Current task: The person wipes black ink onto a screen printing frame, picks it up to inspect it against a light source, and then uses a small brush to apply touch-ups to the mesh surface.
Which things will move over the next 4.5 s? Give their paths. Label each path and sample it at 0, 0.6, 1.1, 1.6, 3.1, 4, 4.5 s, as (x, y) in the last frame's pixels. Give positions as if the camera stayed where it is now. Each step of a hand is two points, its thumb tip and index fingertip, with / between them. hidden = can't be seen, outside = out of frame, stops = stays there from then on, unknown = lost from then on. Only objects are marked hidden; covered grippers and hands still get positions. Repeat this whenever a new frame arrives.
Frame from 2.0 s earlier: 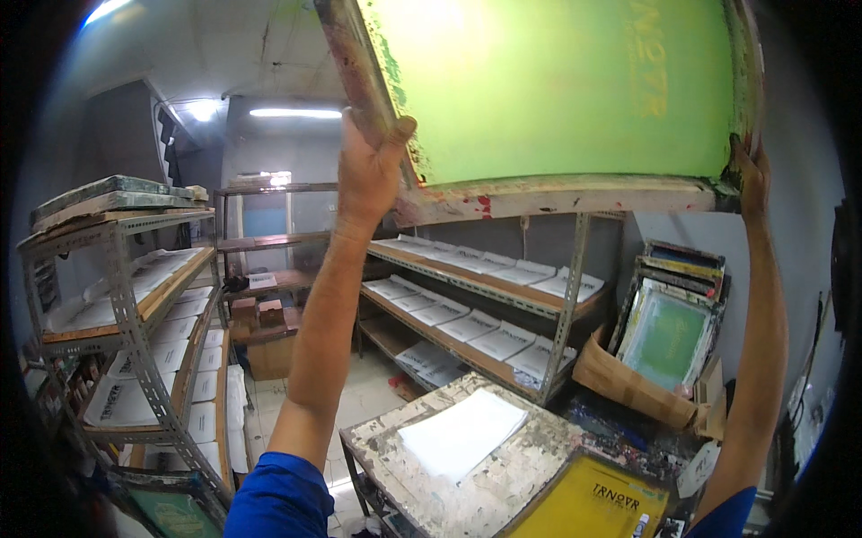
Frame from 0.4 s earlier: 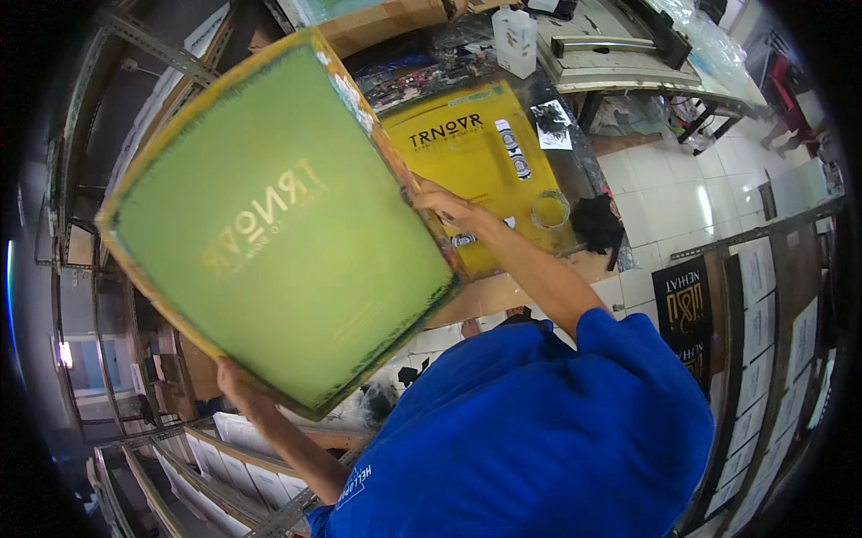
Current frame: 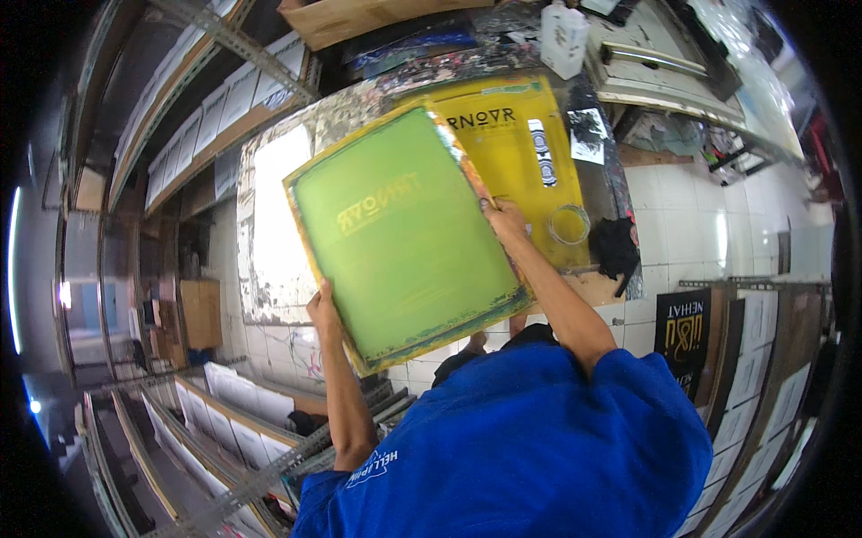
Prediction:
green mesh screen printing frame: (401, 235) (428, 231) (430, 230) stops
small dark jar: hidden hidden hidden hidden hidden (530, 402) (561, 354)
small jar lid: hidden hidden hidden hidden hidden (537, 395) (594, 341)
left hand: (326, 278)/(338, 287) (355, 266)/(356, 280) (350, 309)/(336, 305) (514, 428)/(504, 430) (545, 433)/(536, 435) (544, 400)/(528, 378) (576, 360)/(562, 339)
right hand: (486, 205)/(486, 208) (502, 199)/(506, 195) (526, 218)/(532, 199) (544, 366)/(536, 355) (608, 263)/(601, 247) (543, 408)/(542, 400) (595, 346)/(595, 340)

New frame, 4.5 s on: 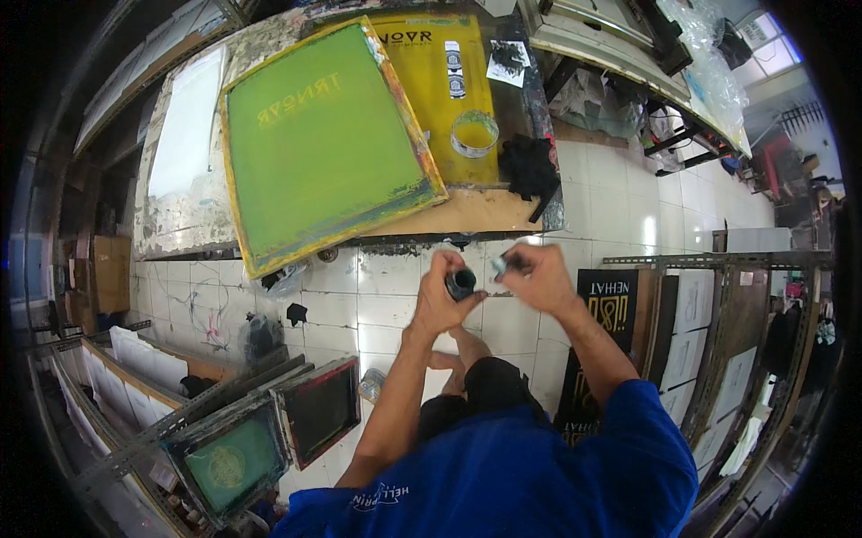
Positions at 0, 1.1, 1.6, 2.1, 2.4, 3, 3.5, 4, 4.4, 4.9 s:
green mesh screen printing frame: (323, 145) (323, 145) (323, 145) (323, 145) (323, 145) (323, 145) (323, 145) (323, 145) (315, 141) (299, 147)
small dark jar: (461, 282) (488, 194) stops
small jar lid: (504, 266) hidden hidden hidden hidden hidden (510, 201) (510, 201) hidden hidden
thin pink-handled paintbrush: hidden hidden hidden hidden hidden (383, 221) (378, 346) (449, 289) (497, 139) (428, 109)
left hand: (482, 294)/(462, 263) (467, 278)/(442, 261) (449, 406)/(435, 406) (457, 406)/(443, 402) (460, 405)/(446, 402) (442, 401)/(430, 400) (386, 362)/(395, 359) (394, 312)/(390, 303) (286, 247)/(312, 242) (260, 249)/(282, 240)
right hand: (505, 272)/(505, 265) (514, 273)/(511, 262) (487, 237)/(490, 229) (475, 313)/(471, 307) (423, 240)/(425, 234) (389, 226)/(394, 227) (405, 388)/(408, 384) (420, 287)/(413, 293) (470, 122)/(454, 116) (417, 98)/(416, 91)

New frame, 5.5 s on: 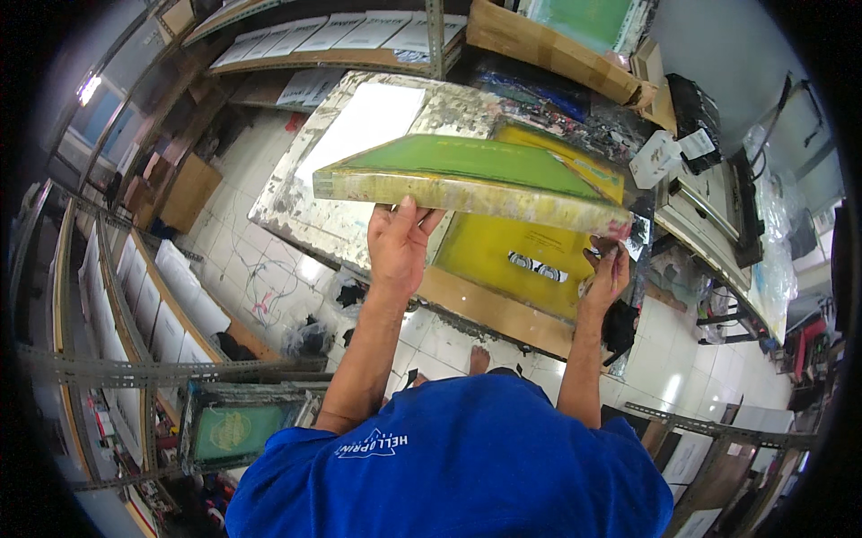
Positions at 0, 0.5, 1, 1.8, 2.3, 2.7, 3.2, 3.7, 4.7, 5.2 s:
green mesh screen printing frame: (471, 172) (481, 168) (478, 164) (464, 183) (427, 228) (347, 122) hidden hidden hidden hidden
thin pink-handled paintbrush: (613, 266) (584, 298) (575, 298) (577, 296) (593, 239) (611, 138) outside hidden hidden hidden
left hand: (406, 200)/(413, 180) (422, 195)/(420, 174) (421, 189)/(419, 170) (395, 210)/(400, 199) (338, 252)/(346, 245) (229, 305)/(237, 258) unknown
right hand: (610, 251)/(608, 239) (578, 289)/(578, 277) (569, 290)/(567, 281) (589, 280)/(572, 266) (534, 255)/(532, 249) (505, 205)/(500, 193) unknown

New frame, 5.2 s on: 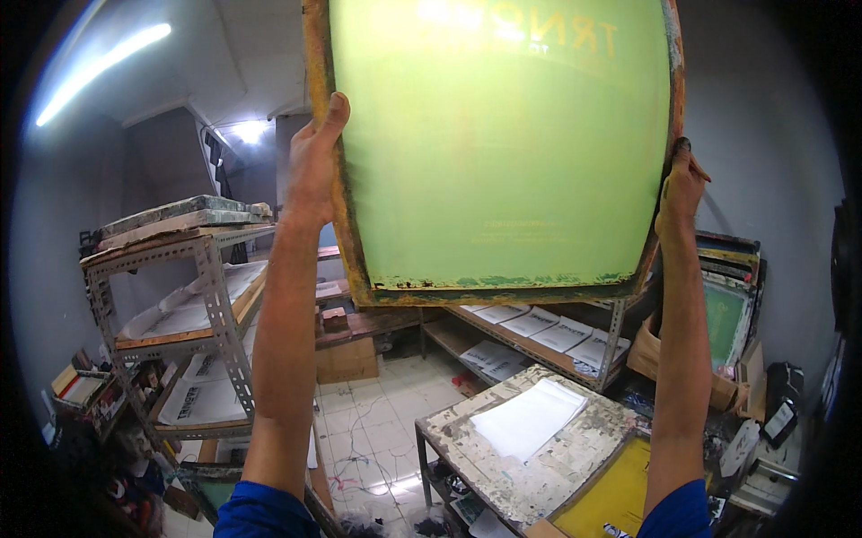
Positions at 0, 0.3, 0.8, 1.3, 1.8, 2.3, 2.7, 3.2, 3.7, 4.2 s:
green mesh screen printing frame: (501, 134) (499, 137) (502, 224) (487, 347) (513, 366) (512, 376) (515, 379) (522, 384) (523, 387) (515, 290)
thin pink-handled paintbrush: (696, 167) (694, 164) (737, 358) (712, 497) outside outside outside outside hidden (742, 484)
left hand: (337, 97)/(359, 119) (338, 97)/(362, 119) (292, 160)/(317, 156) (322, 324)/(337, 302) (385, 380)/(379, 347) (384, 387)/(380, 355) (393, 384)/(383, 361) (403, 390)/(399, 362) (404, 397)/(396, 364) (381, 359)/(410, 325)
right hand: (682, 141)/(663, 149) (680, 138)/(660, 145) (687, 155)/(670, 164) (720, 486)/(713, 492) outside outside outside outside unknown

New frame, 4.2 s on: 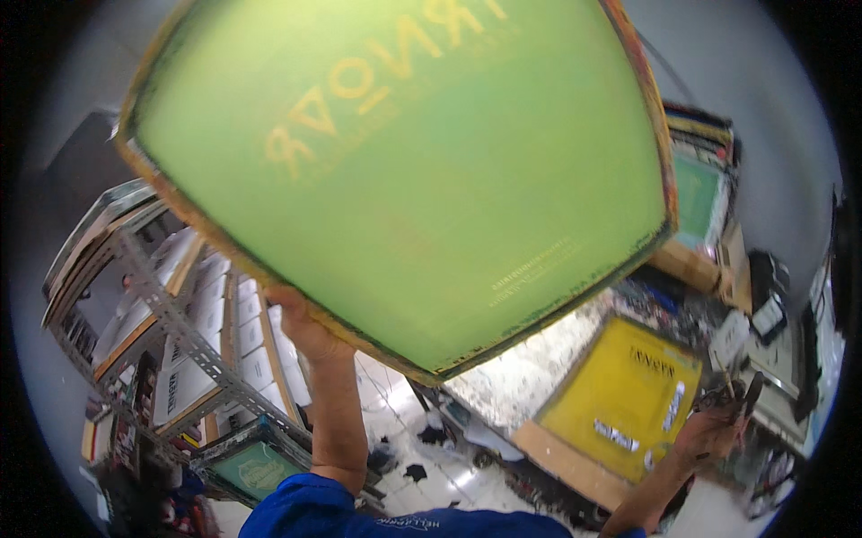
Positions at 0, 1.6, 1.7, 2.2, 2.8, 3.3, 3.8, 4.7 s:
green mesh screen printing frame: (411, 168) (224, 19) (221, 32) (189, 39) (194, 47) (191, 46) (194, 43) hidden
left hand: (259, 298)/(291, 244) (88, 180)/(127, 124) (91, 194)/(130, 133) (86, 184)/(130, 125) (91, 191)/(138, 133) stops

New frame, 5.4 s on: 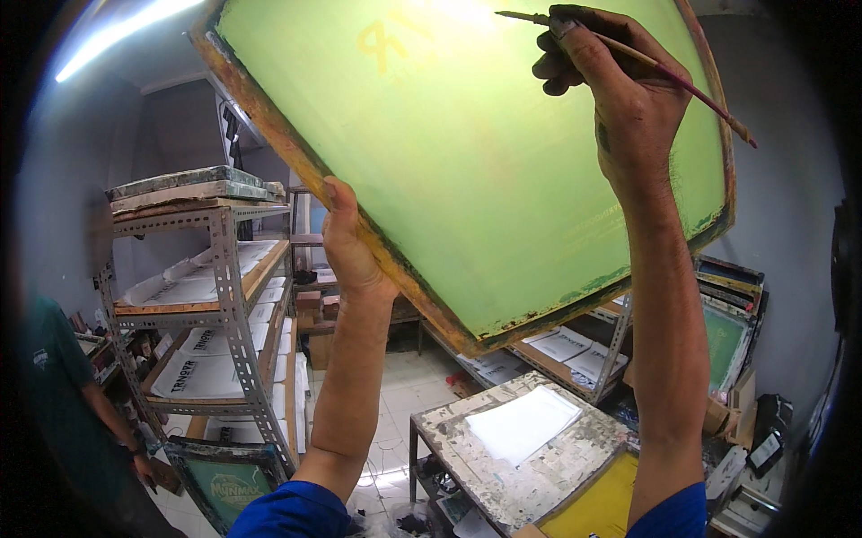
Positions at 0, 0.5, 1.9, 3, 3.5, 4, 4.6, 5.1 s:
green mesh screen printing frame: (469, 137) (474, 139) hidden (473, 157) (471, 163) stops
thin pink-handled paintbrush: (633, 55) (635, 56) hidden (624, 87) (620, 97) stops

